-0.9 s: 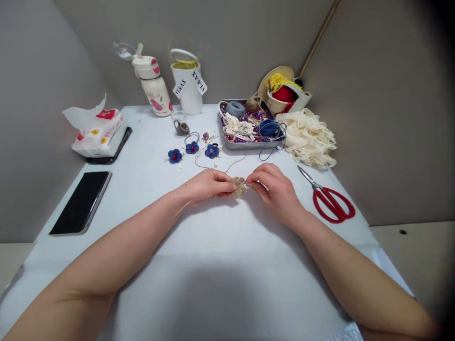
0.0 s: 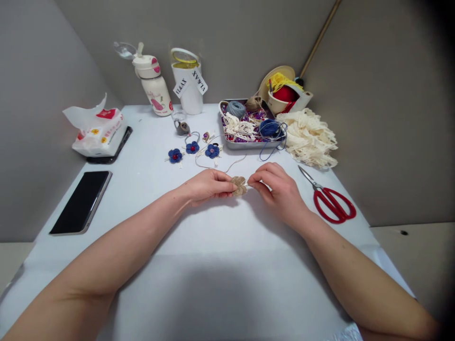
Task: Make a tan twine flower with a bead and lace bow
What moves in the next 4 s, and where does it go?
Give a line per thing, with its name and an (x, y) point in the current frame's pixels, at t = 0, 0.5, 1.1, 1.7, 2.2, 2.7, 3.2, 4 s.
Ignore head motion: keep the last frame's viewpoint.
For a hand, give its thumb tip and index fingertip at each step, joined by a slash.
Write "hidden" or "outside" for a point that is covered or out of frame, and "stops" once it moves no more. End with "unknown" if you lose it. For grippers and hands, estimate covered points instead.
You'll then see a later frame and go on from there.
right hand: (253, 181)/(250, 187) (252, 183)/(250, 188) (249, 185)/(248, 189) (248, 188)/(248, 191) (246, 188)/(246, 190) (246, 187)/(246, 189) (246, 187)/(246, 188) (253, 183)/(248, 176)

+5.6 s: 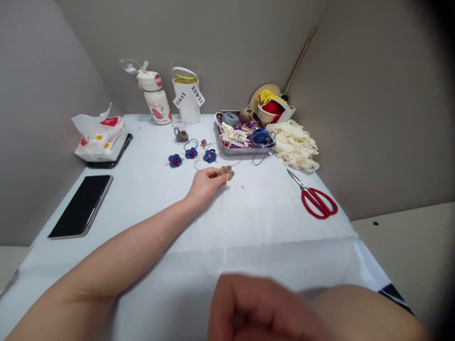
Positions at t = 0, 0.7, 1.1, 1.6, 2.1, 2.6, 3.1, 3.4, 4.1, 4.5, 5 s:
tan twine flower: (227, 172) (232, 174) (231, 175) (228, 177) (232, 182) (238, 189) (240, 183) (239, 189) (243, 179) (242, 180) (235, 177)
sewing needle with white thread: hidden (231, 186) (232, 185) (244, 182) (246, 179) (245, 186) (245, 181) (243, 185) hidden hidden hidden
left hand: (233, 176)/(228, 179) (236, 181)/(233, 181) (234, 181)/(233, 179) (233, 181)/(229, 184) (236, 186)/(232, 190) (242, 196)/(237, 193) (239, 185)/(234, 186) (237, 191)/(235, 192) (241, 183)/(237, 183) (239, 182)/(236, 182) (235, 179)/(232, 177)

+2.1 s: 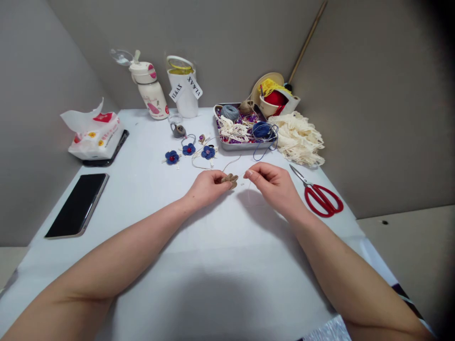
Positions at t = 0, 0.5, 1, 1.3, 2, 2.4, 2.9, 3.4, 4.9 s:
tan twine flower: (230, 180) (236, 186) (238, 180) (237, 186) (242, 176) (240, 177) (233, 174) (236, 177) (239, 180)
left hand: (234, 184)/(230, 188) (240, 194)/(235, 191) (237, 183)/(232, 184) (235, 189)/(233, 190) (239, 181)/(236, 180) (237, 179)/(234, 180) (232, 177)/(230, 174) (237, 180)/(232, 178) (237, 181)/(236, 183)
right hand: (248, 172)/(248, 180) (243, 191)/(241, 190) (244, 184)/(247, 187) (241, 188)/(240, 189) (243, 175)/(248, 182) (241, 177)/(247, 184) (243, 182)/(241, 181) (243, 183)/(243, 186) (245, 178)/(246, 182)

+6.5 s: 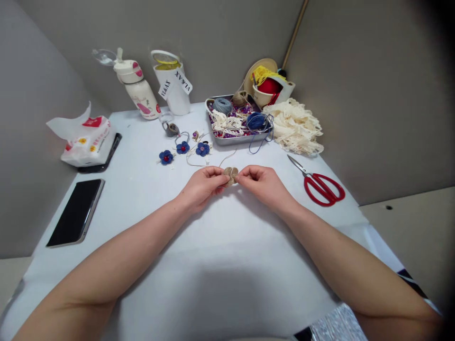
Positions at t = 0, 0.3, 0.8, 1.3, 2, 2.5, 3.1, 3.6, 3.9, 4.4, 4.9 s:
tan twine flower: (231, 175) (230, 176) (234, 185) (236, 188) (234, 193) stops
left hand: (233, 178)/(227, 178) (231, 178)/(227, 178) (234, 188)/(231, 187) (236, 190)/(236, 188) (230, 194)/(231, 188) (234, 195)/(238, 190) (232, 194)/(238, 193) (226, 189)/(229, 187) (226, 195)/(229, 194) (227, 194)/(227, 200) (227, 196)/(229, 201)
right hand: (236, 178)/(239, 183) (240, 174)/(240, 173) (243, 174)/(241, 176) (245, 180)/(238, 175) (239, 179)/(235, 182) (243, 179)/(238, 182) (245, 176)/(241, 179) (241, 188)/(240, 188) (240, 188)/(241, 191) stops

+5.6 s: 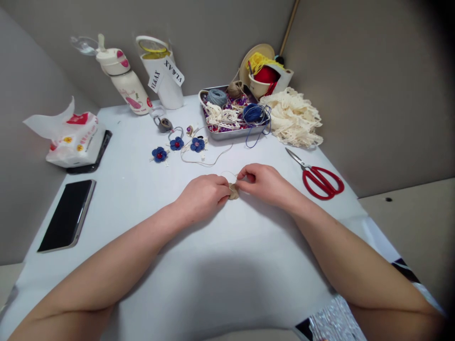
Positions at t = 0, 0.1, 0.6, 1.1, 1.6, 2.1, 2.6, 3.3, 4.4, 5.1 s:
left hand: (227, 194)/(230, 200) (228, 195)/(230, 201) (230, 197)/(232, 201) (229, 198)/(232, 200) (228, 198)/(231, 199) (232, 198)/(229, 193) (229, 201)/(227, 194) (231, 202)/(229, 192) (221, 181)/(221, 185) (225, 192)/(226, 193)
right hand: (241, 184)/(241, 184) (243, 183)/(244, 184) (242, 191)/(244, 197) (240, 185)/(236, 187) (239, 184)/(235, 186) (238, 181)/(238, 185) (239, 181)/(238, 183) (239, 183)/(241, 183) (242, 187)/(242, 190) (238, 187)/(235, 184)

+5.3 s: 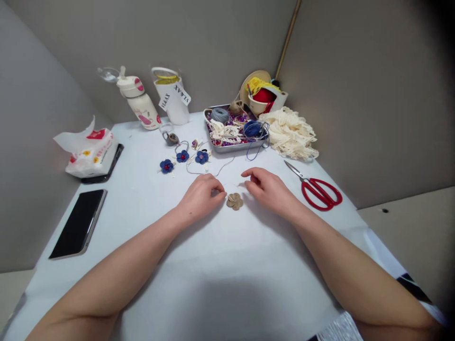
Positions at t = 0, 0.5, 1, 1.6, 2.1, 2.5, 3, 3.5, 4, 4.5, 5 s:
sewing needle with white thread: hidden (293, 147) (264, 155) (255, 159) (252, 169) (251, 169) (252, 170) (248, 171) (236, 182) stops
left hand: (223, 193)/(224, 196) (211, 173)/(214, 174) (204, 133)/(206, 134) (205, 99)/(207, 100) (218, 113)/(221, 113) (231, 116)/(232, 115) (231, 121)/(232, 119) unknown
right hand: (248, 183)/(242, 178) (301, 143)/(292, 133) (270, 156)/(264, 157) (261, 164)/(255, 166) (256, 170)/(251, 173) (256, 171)/(250, 174) (257, 171)/(250, 175) (254, 173)/(247, 176) (245, 180)/(239, 178) (244, 185)/(237, 188) (244, 186)/(237, 188)

